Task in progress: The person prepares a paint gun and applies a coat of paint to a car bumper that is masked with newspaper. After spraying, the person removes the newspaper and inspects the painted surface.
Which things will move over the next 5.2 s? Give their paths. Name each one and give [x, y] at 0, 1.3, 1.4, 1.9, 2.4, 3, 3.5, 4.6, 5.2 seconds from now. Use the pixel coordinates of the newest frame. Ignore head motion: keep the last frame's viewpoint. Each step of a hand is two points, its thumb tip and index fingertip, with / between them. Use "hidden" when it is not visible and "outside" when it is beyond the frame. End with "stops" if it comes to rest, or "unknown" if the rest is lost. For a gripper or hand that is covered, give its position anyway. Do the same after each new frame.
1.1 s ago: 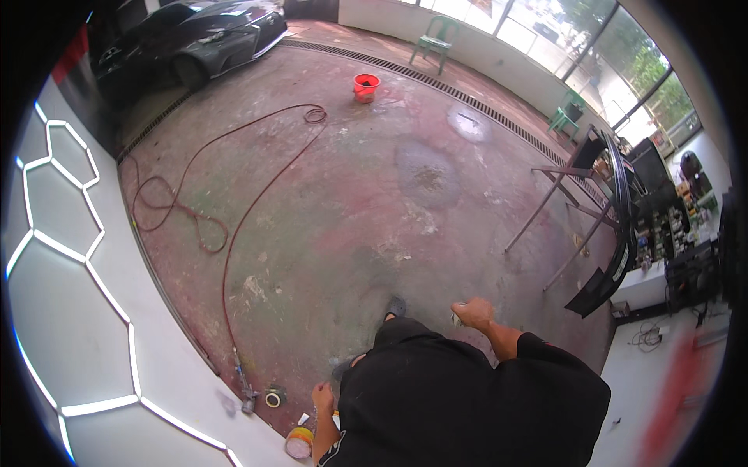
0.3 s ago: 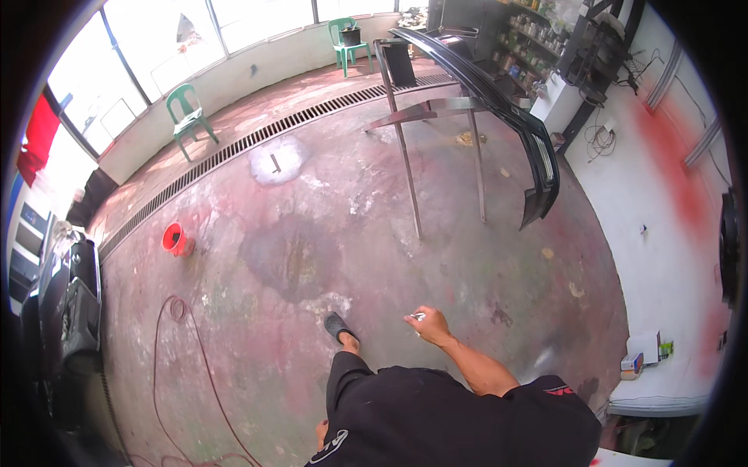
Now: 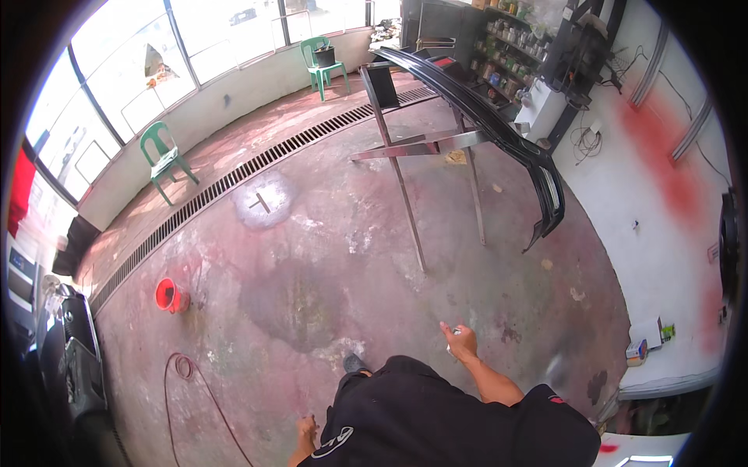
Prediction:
crumpled newspaper wad: [451, 340] [315, 82] [314, 78] [330, 49] [337, 45] hidden hidden hidden hidden
left hand: [316, 414]/[312, 414] [259, 135]/[258, 141] [261, 117]/[260, 122] [284, 83]/[282, 87] [291, 70]/[289, 74] [305, 52]/[303, 56] [337, 41]/[338, 46] [292, 50]/[292, 55] [226, 85]/[227, 90]
right hand: [441, 324]/[453, 334] [315, 79]/[322, 83] [316, 74]/[323, 78] [331, 45]/[335, 51] [341, 43]/[340, 47] [360, 27]/[366, 30] [336, 45]/[340, 50] [253, 88]/[255, 93] [196, 133]/[202, 136]

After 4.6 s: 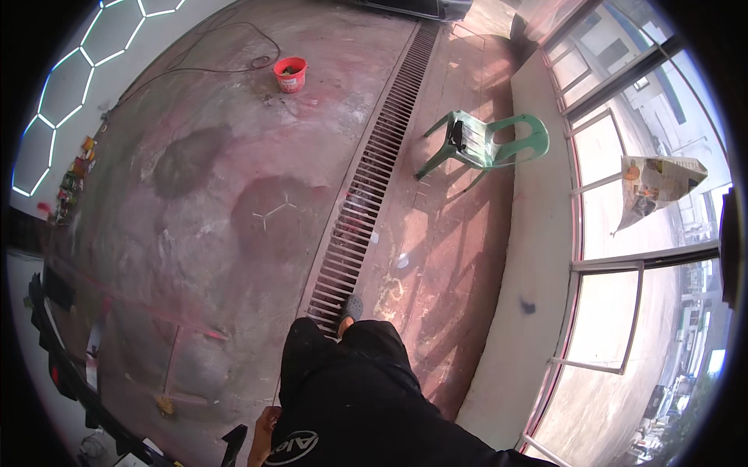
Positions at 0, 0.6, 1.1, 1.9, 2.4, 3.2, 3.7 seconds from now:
left hand: [299, 430]/[302, 420] [276, 189]/[280, 192] [301, 65]/[303, 73] outside outside outside outside
right hand: [331, 290]/[339, 294] [338, 134]/[344, 149] [336, 60]/[339, 74] [387, 19]/[384, 27] outside outside outside

